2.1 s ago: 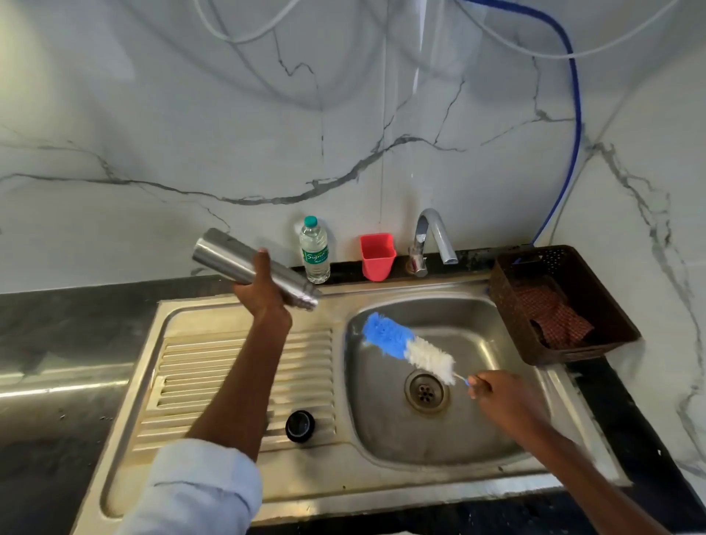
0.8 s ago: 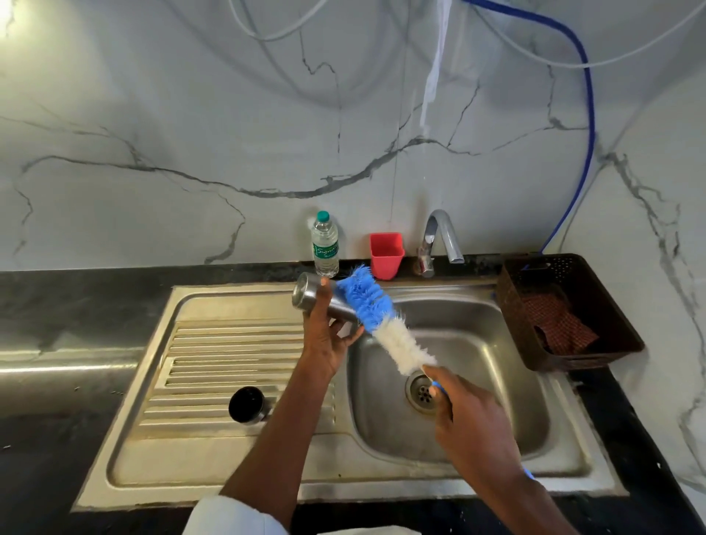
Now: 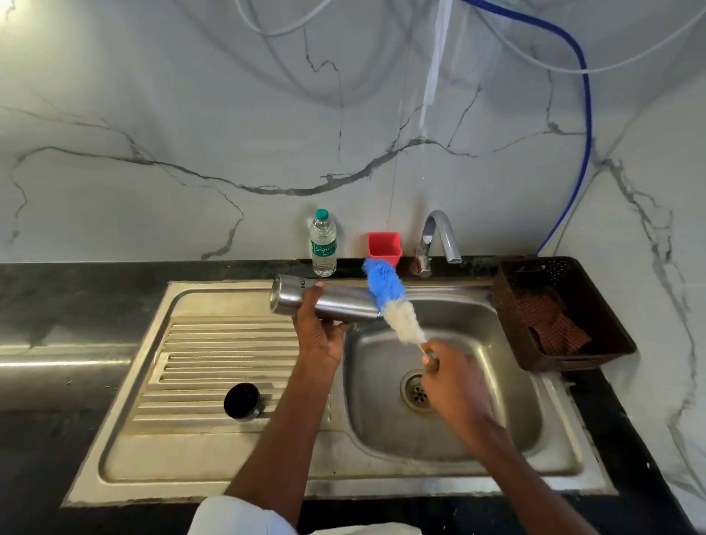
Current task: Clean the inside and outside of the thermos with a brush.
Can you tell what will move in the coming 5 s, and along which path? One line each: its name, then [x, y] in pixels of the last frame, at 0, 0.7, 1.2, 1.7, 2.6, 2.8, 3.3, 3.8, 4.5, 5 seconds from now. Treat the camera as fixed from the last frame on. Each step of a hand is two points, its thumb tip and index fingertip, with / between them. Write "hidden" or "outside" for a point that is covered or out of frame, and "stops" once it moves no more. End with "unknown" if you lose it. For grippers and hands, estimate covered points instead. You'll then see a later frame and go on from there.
stainless steel thermos: [328, 301] [320, 297] [338, 304] [352, 302] [352, 306] [340, 309] [324, 320] [349, 312] [333, 304] [357, 306]
blue and white bottle brush: [400, 315] [409, 327] [410, 316] [434, 311] [420, 308] [429, 306] [410, 322] [405, 319] [407, 332] [402, 341]
left hand: [329, 285]/[316, 287] [321, 284]/[307, 284] [338, 290]/[323, 290] [357, 295]/[350, 280] [348, 299]/[350, 284] [334, 300]/[334, 285] [311, 309]/[317, 302] [323, 294]/[344, 316] [314, 286]/[316, 309] [348, 295]/[334, 293]
right hand: [431, 365]/[419, 352] [441, 366]/[434, 353] [445, 351]/[435, 340] [477, 304]/[474, 309] [444, 312]/[450, 297] [467, 303]/[464, 287] [439, 351]/[437, 364] [421, 350]/[412, 356] [426, 367]/[420, 373] [415, 357]/[412, 351]

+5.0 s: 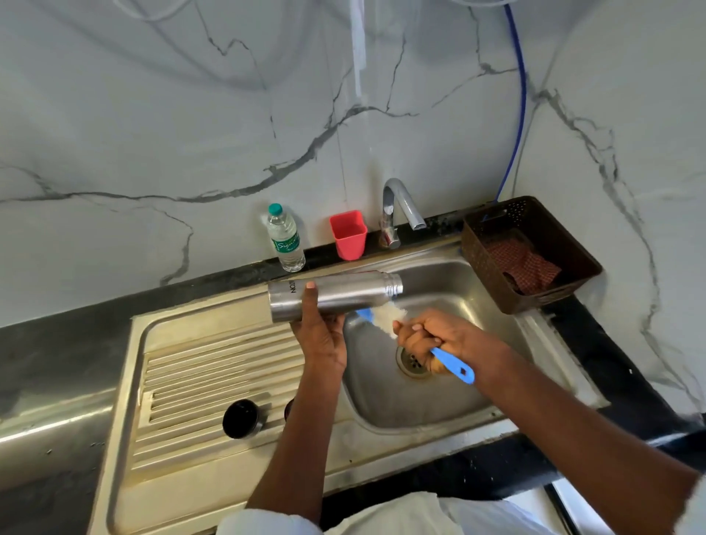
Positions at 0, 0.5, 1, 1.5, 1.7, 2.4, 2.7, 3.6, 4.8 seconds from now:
stainless steel thermos: [333, 295] [330, 294] [316, 305] [318, 307] [281, 299] [293, 316] [300, 299] [323, 298] [315, 307]
blue and white bottle brush: [386, 319] [400, 292] [397, 304] [379, 294] [365, 321] [375, 313] [375, 276] [385, 273] [396, 284]
left hand: [321, 286]/[307, 287] [304, 274]/[327, 299] [288, 288]/[311, 311] [288, 295]/[310, 316] [255, 289]/[260, 303] [276, 299]/[286, 318] [290, 286]/[280, 302] [319, 288]/[306, 291] [302, 297]/[295, 307]
right hand: [402, 331]/[397, 326] [429, 329]/[422, 338] [426, 342]/[421, 353] [405, 332]/[401, 345] [395, 349]/[389, 358] [407, 351]/[407, 349] [410, 308]/[406, 294] [415, 289]/[402, 274] [436, 312]/[428, 307]

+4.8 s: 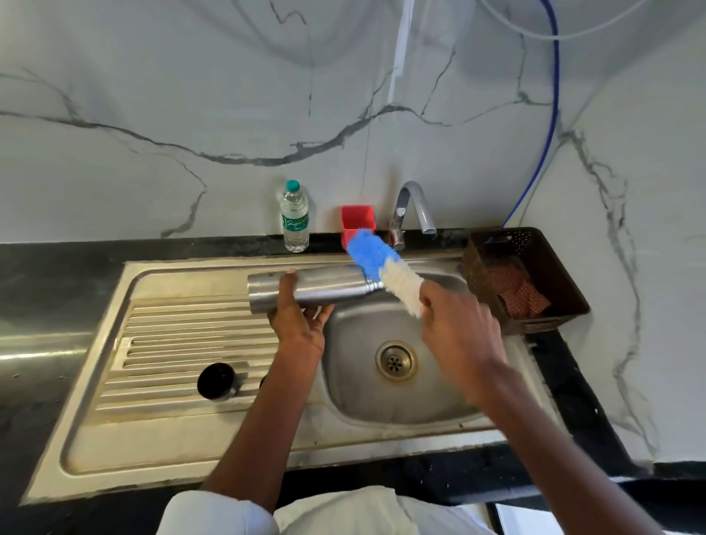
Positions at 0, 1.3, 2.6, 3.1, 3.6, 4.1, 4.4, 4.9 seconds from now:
stainless steel thermos: [313, 287] [346, 308] [344, 309] [335, 305] [345, 302] [322, 297] [327, 301] [318, 295]
blue and white bottle brush: [399, 278] [374, 279] [405, 290] [380, 314] [395, 288] [368, 315] [360, 278] [371, 300]
left hand: [303, 274]/[293, 283] [333, 279]/[362, 291] [350, 286]/[370, 310] [334, 291]/[358, 304] [342, 289]/[368, 298] [309, 265]/[337, 266] [323, 271]/[348, 286] [306, 276]/[332, 284]
right hand: [432, 312]/[425, 306] [403, 312]/[394, 270] [431, 320]/[422, 284] [422, 340]/[401, 305] [424, 316]/[415, 278] [394, 356]/[384, 312] [391, 315]/[381, 272] [405, 332]/[393, 292]

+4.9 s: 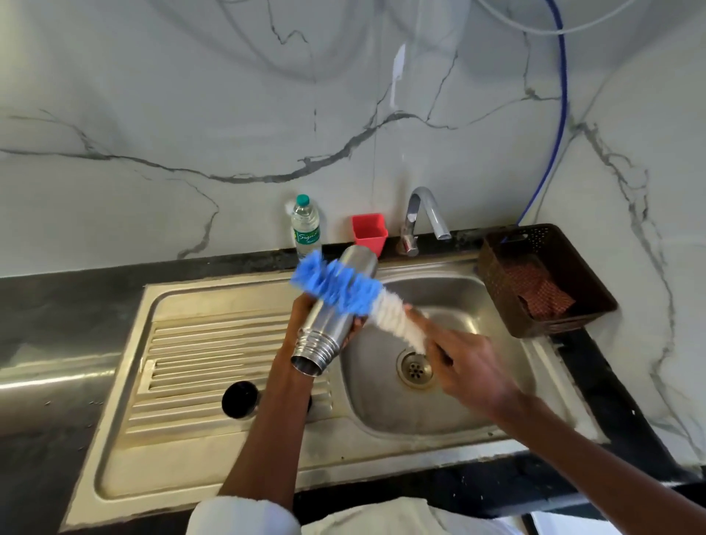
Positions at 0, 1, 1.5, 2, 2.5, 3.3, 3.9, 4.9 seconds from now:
stainless steel thermos: [335, 309] [338, 317] [338, 326] [345, 327] [337, 316] [338, 313] [349, 313] [365, 317]
blue and white bottle brush: [389, 312] [388, 331] [393, 323] [407, 290] [378, 336] [396, 304] [412, 287] [444, 286]
left hand: [322, 291]/[349, 297] [322, 304]/[348, 308] [340, 303]/[359, 306] [335, 305]/[362, 311] [296, 305]/[346, 304] [336, 290]/[358, 304] [344, 280]/[369, 301] [376, 333]/[373, 283]
right hand: [427, 343]/[412, 303] [430, 359]/[410, 322] [430, 351]/[413, 313] [438, 320]/[426, 281] [423, 354]/[399, 319] [435, 328]/[417, 293] [441, 320]/[432, 282] [483, 313]/[458, 277]

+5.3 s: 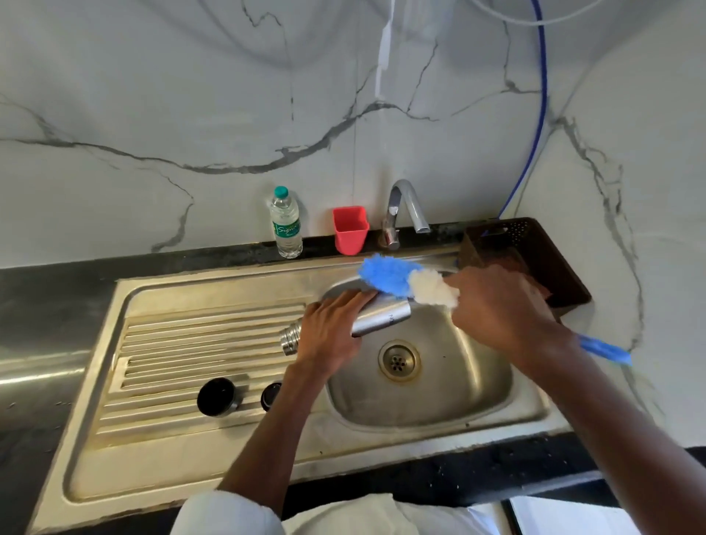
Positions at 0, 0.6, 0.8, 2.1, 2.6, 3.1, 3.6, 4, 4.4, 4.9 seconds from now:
stainless steel thermos: [353, 323] [373, 314] [378, 306] [356, 303] [337, 297] [290, 298] [290, 292] [297, 298] [204, 288] [167, 306]
blue and white bottle brush: [427, 286] [420, 290] [433, 284] [430, 285] [380, 303] [357, 315] [366, 284] [364, 321] [348, 304] [278, 322]
left hand: [356, 339]/[374, 286] [385, 341]/[372, 290] [388, 336]/[374, 285] [370, 326]/[348, 275] [337, 269]/[330, 264] [281, 274]/[298, 280] [287, 275]/[285, 282] [278, 271]/[293, 273] [213, 280]/[180, 272] [198, 313]/[152, 288]
right hand: [461, 302]/[453, 288] [454, 339]/[438, 286] [464, 323]/[453, 274] [455, 320]/[445, 277] [402, 334]/[394, 297] [386, 366]/[377, 310] [397, 320]/[383, 278] [392, 336]/[375, 322] [371, 333]/[359, 325] [300, 344]/[292, 333]

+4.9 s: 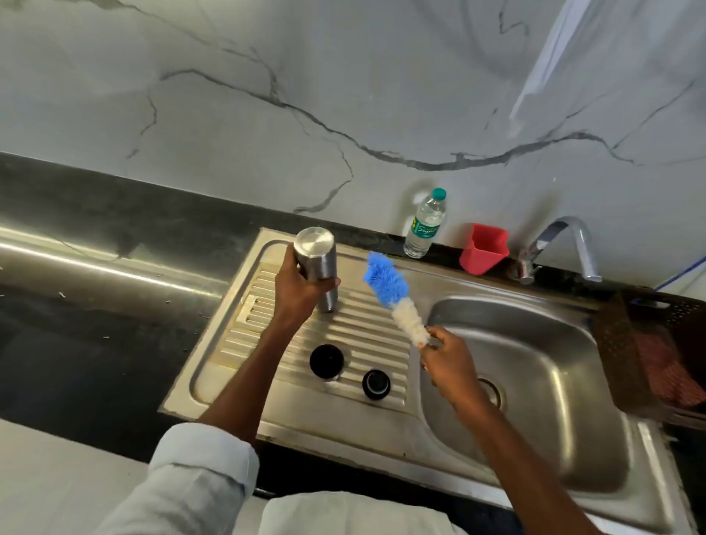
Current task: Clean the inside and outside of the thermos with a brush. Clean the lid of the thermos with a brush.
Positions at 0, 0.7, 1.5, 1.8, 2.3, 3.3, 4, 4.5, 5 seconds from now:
blue and white bottle brush: [406, 317] [407, 324] [421, 343] [467, 324] [530, 345] [550, 342] [533, 349] [527, 349] [506, 347]
steel cup lid with black interior: [328, 361] [328, 361] [334, 355] [377, 310] [443, 286] [482, 288] [479, 294] [482, 284] [459, 288]
left hand: [340, 283]/[310, 247] [341, 288]/[311, 247] [348, 371]/[333, 341] [395, 323]/[371, 298] [445, 273]/[448, 274] [485, 280]/[475, 284] [500, 276]/[482, 277] [496, 268]/[489, 268] [467, 269]/[471, 273]
right hand: [422, 345]/[416, 331] [421, 350]/[418, 333] [431, 370]/[438, 350] [487, 351]/[489, 330] [562, 377]/[560, 352] [587, 378]/[583, 350] [569, 391]/[556, 373] [562, 402]/[550, 381] [543, 389]/[530, 368]

